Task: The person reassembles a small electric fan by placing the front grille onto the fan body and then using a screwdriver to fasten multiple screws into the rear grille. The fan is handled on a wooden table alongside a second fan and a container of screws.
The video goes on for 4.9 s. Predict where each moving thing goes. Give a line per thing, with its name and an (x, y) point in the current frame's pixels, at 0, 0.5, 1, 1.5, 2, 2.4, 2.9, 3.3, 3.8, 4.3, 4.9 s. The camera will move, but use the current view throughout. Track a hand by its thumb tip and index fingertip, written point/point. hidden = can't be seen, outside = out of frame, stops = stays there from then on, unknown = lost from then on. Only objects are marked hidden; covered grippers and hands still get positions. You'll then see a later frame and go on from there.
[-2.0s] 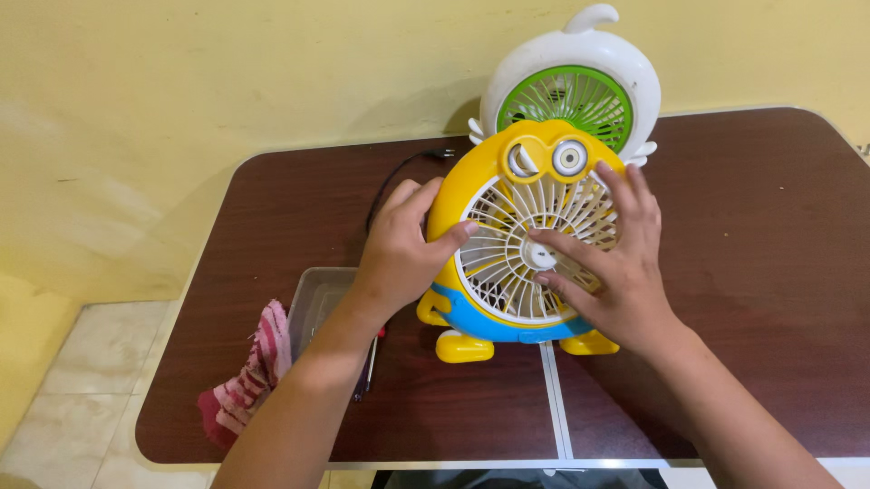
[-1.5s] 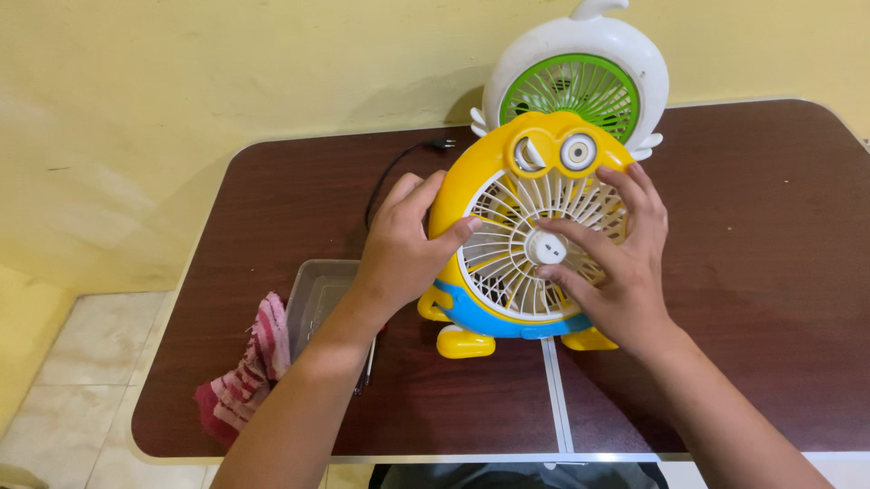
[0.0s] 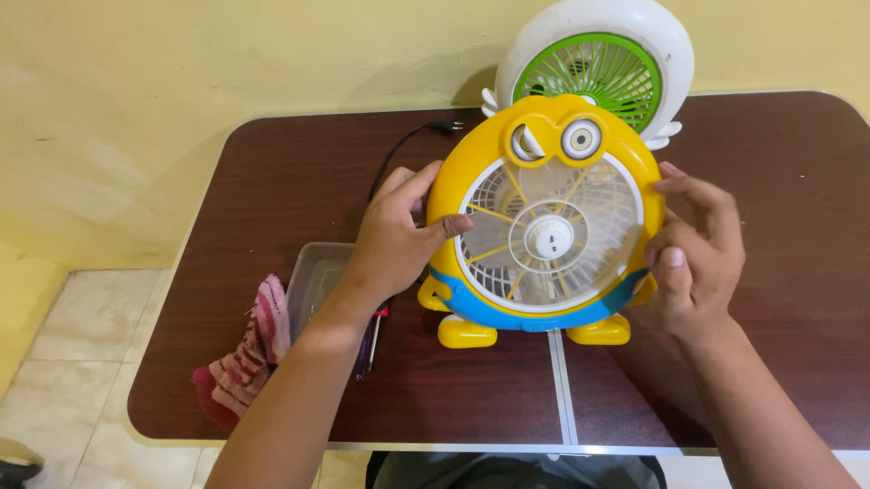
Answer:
yellow cartoon fan with white rear grille: (544, 220) (545, 224) (558, 220) (563, 185) (559, 242) (557, 262) (558, 265) (552, 271) (543, 263) (544, 271) (542, 261)
left hand: (475, 223)/(454, 168) (478, 222)/(456, 168) (494, 221)/(469, 168) (484, 237)/(461, 190) (463, 274)/(462, 244) (449, 298)/(445, 261) (474, 280)/(490, 301) (481, 297)/(495, 309) (478, 306)/(488, 301) (481, 313)/(479, 290) (481, 312)/(478, 292)
right hand: (664, 237)/(644, 236) (604, 241)/(656, 158) (631, 235)/(669, 160) (636, 243)/(677, 198) (644, 293)/(667, 260) (632, 315)/(660, 296) (634, 310)/(656, 293) (622, 318)/(647, 268) (615, 316)/(633, 270) (615, 329)/(638, 283) (625, 327)/(646, 286)

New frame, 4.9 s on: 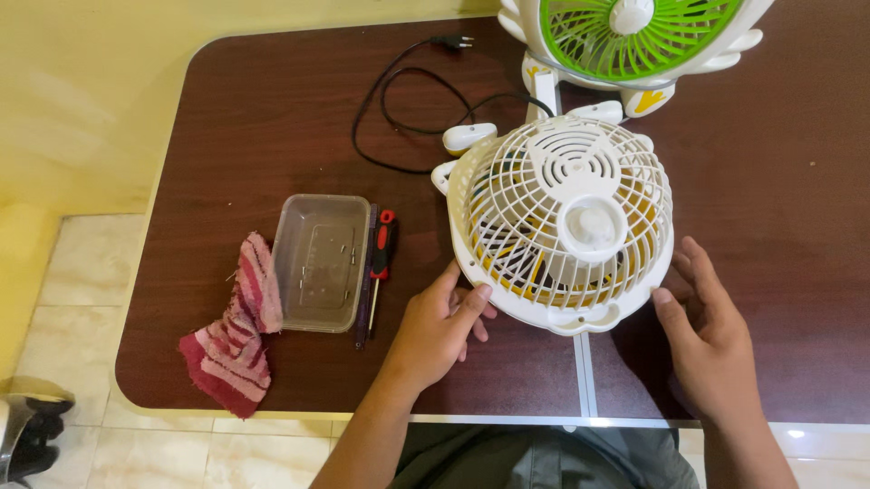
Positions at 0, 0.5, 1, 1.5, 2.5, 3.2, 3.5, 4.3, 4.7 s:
red and black screwdriver: (381, 258) (381, 258) (381, 258) (381, 258) (392, 262) (353, 274) (298, 235) (317, 220) (317, 224)
clear plastic container: (321, 262) (321, 262) (323, 243) (344, 258) (315, 265) (315, 280) stops
left hand: (488, 287)/(485, 259) (436, 293)/(426, 272) (364, 284)/(347, 265) (383, 290)/(377, 279) (320, 301)/(324, 286) (308, 300)/(328, 271) (239, 217)/(268, 224) (314, 206)/(308, 197) (320, 215)/(313, 202)
right hand: (661, 294)/(688, 241) (682, 307)/(689, 301) (476, 388)/(463, 366) (413, 335)/(397, 308) (414, 321)/(412, 308) (405, 304)/(420, 307) (361, 325)/(360, 282) (386, 324)/(382, 303) (392, 315)/(386, 286)

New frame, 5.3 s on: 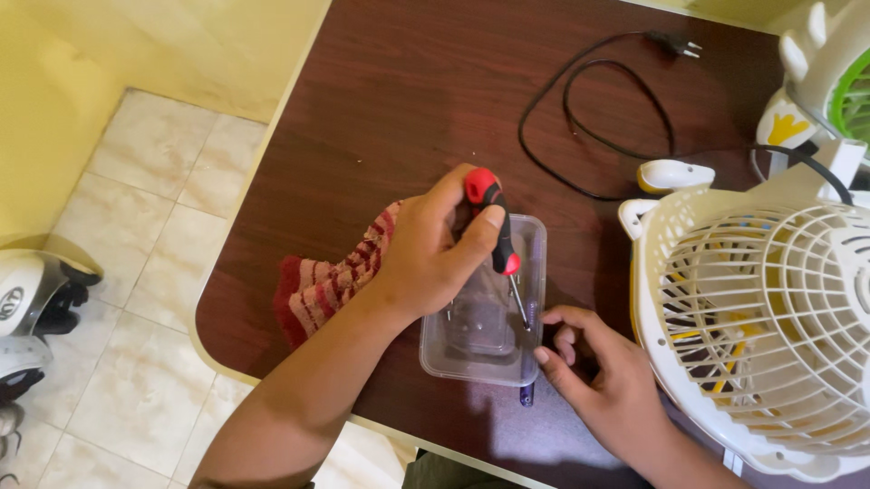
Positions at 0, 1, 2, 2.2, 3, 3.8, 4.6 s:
red and black screwdriver: (500, 238) (510, 240) (530, 286) (544, 322) (649, 434) (802, 446) (855, 478)
small metal screw: (529, 331) (541, 334) (551, 366) (571, 391) (716, 467) (747, 451) hidden
left hand: (498, 213)/(496, 208) (507, 221)/(508, 214) (543, 301)/(523, 265) (552, 336)/(537, 296) (666, 465)/(650, 412) outside/(822, 429) outside
right hand: (543, 358)/(550, 322) (539, 349)/(544, 335) (558, 387)/(561, 375) (580, 417)/(582, 398) outside/(770, 487) (778, 485)/(804, 469) (756, 485)/(784, 484)

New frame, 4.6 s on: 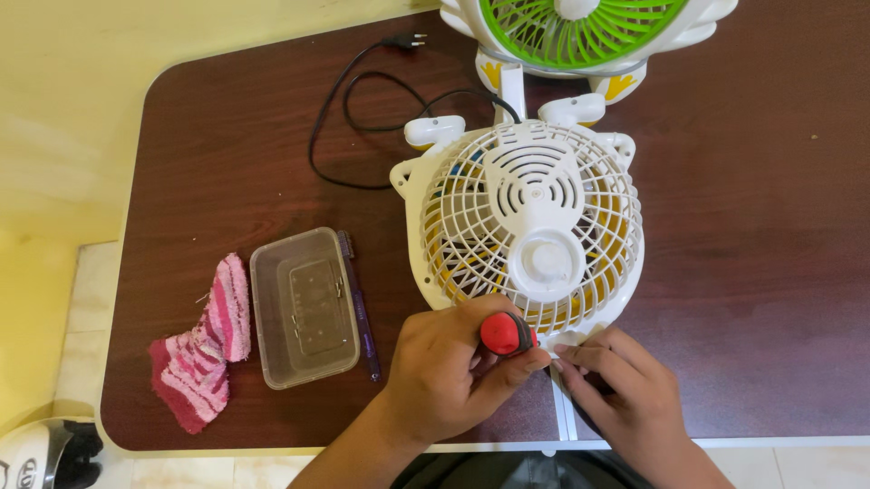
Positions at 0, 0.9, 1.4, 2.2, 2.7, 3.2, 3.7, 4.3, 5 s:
red and black screwdriver: (510, 334) (523, 330) (517, 331) (491, 343) (493, 344) (491, 343) (498, 341) (503, 355) (509, 350)
left hand: (547, 357)/(515, 319) (536, 347)/(527, 288) (536, 350)/(526, 299) (517, 358)/(482, 315) (514, 357)/(486, 315) (512, 362)/(485, 307) (509, 368)/(484, 313) (531, 377)/(499, 325) (522, 389)/(491, 335)

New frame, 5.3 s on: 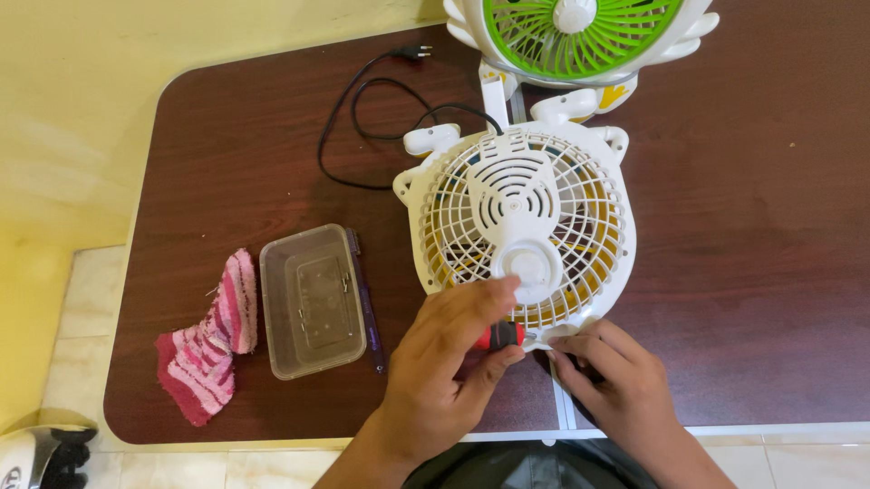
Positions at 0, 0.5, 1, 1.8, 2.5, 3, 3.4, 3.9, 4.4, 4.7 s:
red and black screwdriver: (503, 336) (520, 329) (535, 317) (510, 351) (532, 328) (541, 337) (534, 322) (518, 334) (515, 324) (518, 335)
left hand: (520, 350)/(500, 301) (521, 343)/(515, 297) (529, 347)/(541, 315) (558, 380)/(525, 302) (546, 367)/(524, 309) (546, 367)/(538, 326) (534, 355)/(539, 326) (525, 347)/(507, 318) (539, 342)/(510, 305) (552, 361)/(518, 314)

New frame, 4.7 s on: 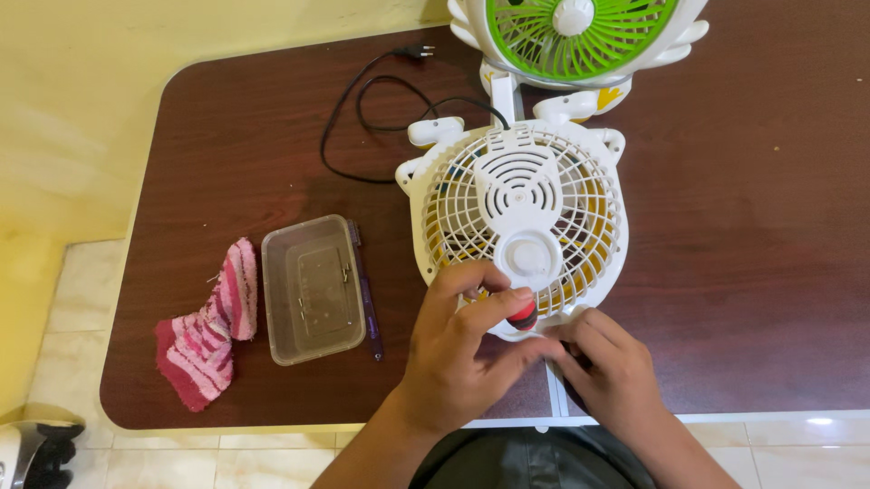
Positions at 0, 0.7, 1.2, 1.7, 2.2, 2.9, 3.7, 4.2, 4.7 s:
red and black screwdriver: (522, 312) (516, 317) (511, 315) (383, 298) (347, 319) (241, 308) (253, 299) (244, 304) (255, 309)
small metal screw: hidden hidden hidden hidden hidden hidden (293, 278) (312, 291) (354, 302)
left hand: (553, 339)/(524, 289) (529, 336)/(514, 295) (526, 335)/(500, 282) (395, 309)/(353, 276) (346, 324)/(309, 298) (242, 311)/(199, 286) (264, 305)/(235, 285) (237, 312)/(217, 292) (249, 317)/(231, 293)
right hand: (547, 348)/(555, 334) (550, 349)/(558, 336) (552, 348)/(556, 334) (553, 344)/(554, 330) (568, 335)/(578, 312) (415, 374)/(403, 355) (361, 353)/(346, 331) (381, 321)/(368, 283) (375, 321)/(372, 297)

